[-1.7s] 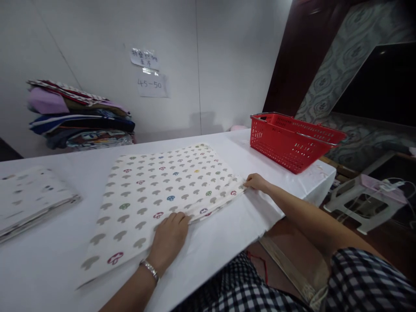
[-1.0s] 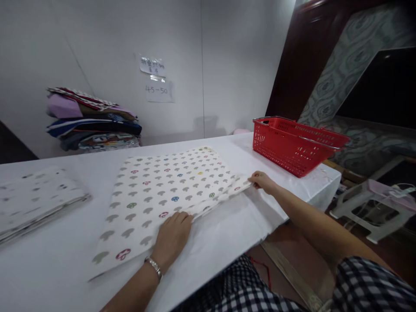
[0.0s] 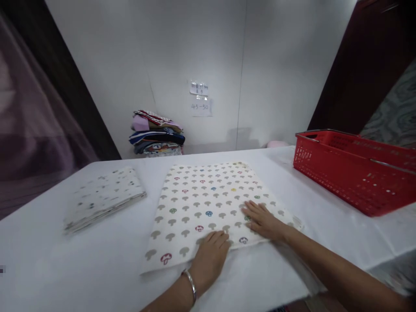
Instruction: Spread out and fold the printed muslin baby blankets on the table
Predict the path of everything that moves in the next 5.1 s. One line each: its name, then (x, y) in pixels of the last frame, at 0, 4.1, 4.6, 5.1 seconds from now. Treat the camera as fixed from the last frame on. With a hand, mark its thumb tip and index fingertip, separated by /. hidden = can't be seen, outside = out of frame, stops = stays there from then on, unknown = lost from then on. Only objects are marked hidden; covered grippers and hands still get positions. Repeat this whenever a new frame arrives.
mushroom-print muslin blanket: (210, 201) (219, 192) (212, 199) (210, 203)
right hand: (249, 226)/(243, 210) (163, 183)/(168, 177) (146, 226)/(152, 209) (171, 233)/(172, 213)

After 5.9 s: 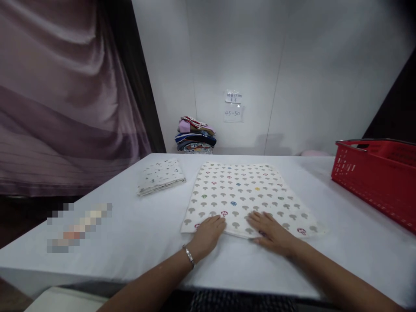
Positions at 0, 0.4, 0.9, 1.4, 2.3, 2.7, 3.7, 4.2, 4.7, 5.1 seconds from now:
mushroom-print muslin blanket: (239, 194) (239, 195) (238, 195) (238, 195) (237, 195) (237, 195) (236, 204) stops
left hand: (218, 229)/(227, 226) (216, 233)/(226, 228) (190, 234)/(202, 226) (183, 212)/(182, 212) (190, 210)/(186, 211) (190, 207)/(184, 205) unknown
right hand: (256, 238)/(248, 219) (247, 246)/(238, 224) (276, 247)/(266, 229) (319, 220)/(318, 221) (311, 217)/(317, 222) (306, 216)/(314, 221) (276, 170)/(278, 171) (273, 166)/(274, 166) (267, 163)/(269, 168) (267, 164)/(269, 166)

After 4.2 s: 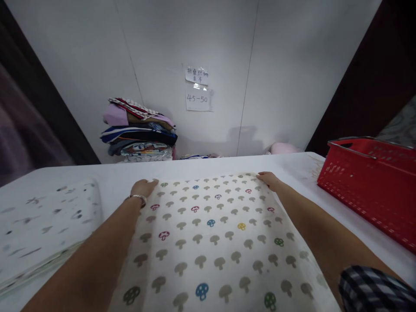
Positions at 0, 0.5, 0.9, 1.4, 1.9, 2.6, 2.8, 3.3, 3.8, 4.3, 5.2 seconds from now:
mushroom-print muslin blanket: (212, 248) (212, 248) (213, 248) (213, 248) (214, 246) (213, 246) (214, 245) (215, 245) (213, 260) (218, 277) (217, 282)
left hand: (157, 182)/(151, 187) (158, 180)/(151, 184) (158, 181)/(150, 181) (172, 189)/(165, 181) unknown
right hand: (256, 175)/(256, 175) (249, 173)/(251, 178) (249, 173)/(251, 176) (233, 182)/(235, 175) (241, 182)/(241, 175) (217, 185)/(219, 177) (229, 181)/(232, 173) (252, 202)/(251, 190) (319, 284)/(304, 250) outside/(339, 298) outside

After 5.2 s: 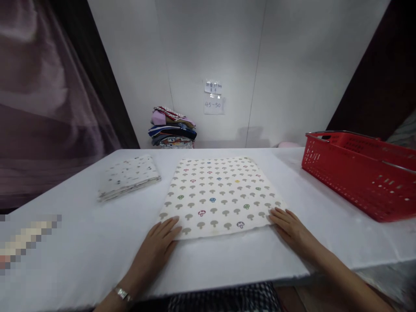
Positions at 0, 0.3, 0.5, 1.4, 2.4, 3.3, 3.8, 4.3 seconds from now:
left hand: (176, 240)/(182, 228) (193, 235)/(197, 228) (195, 232)/(200, 228) (192, 234)/(197, 235) (211, 234)/(216, 233) (222, 229)/(224, 231) (238, 226)/(241, 224) (246, 226)/(246, 229)
right hand: (278, 226)/(267, 217) (266, 230)/(257, 223) (262, 230)/(254, 225) (258, 225)/(251, 222) (259, 224)/(257, 229) (256, 224)/(250, 224) (255, 223)/(251, 224) (253, 232)/(248, 224)

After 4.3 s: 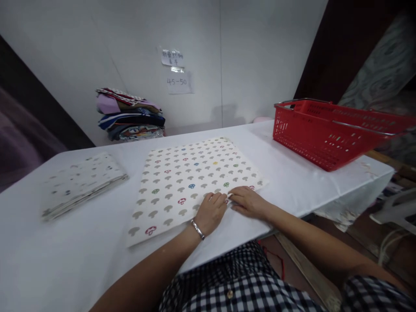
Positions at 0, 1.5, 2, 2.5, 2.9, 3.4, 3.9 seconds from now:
left hand: (226, 205)/(226, 207) (225, 205)/(226, 209) (223, 205)/(226, 209) (222, 208)/(226, 210) (220, 210)/(227, 211) (223, 211)/(232, 205) (222, 213)/(229, 211)
right hand: (233, 207)/(228, 201) (264, 171)/(266, 175) (265, 180)/(267, 181) (269, 179)/(268, 176) (273, 182)/(271, 178) (248, 182)/(246, 170) (249, 182)/(250, 172)

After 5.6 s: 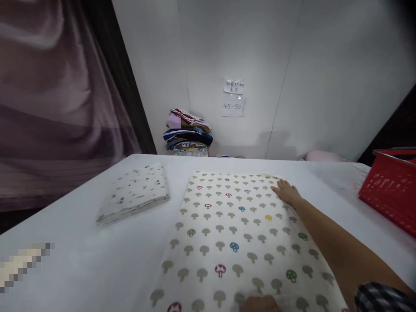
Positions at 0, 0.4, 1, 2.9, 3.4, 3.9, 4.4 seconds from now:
mushroom-print muslin blanket: (240, 225) (244, 226) (245, 231) (238, 227) (241, 220) (264, 211) (269, 210)
right hand: (273, 188)/(276, 184) (284, 247)/(277, 227) outside/(286, 309) (277, 179)/(279, 178) (291, 178)/(294, 178) (320, 191)/(323, 193) (332, 225)/(341, 216)

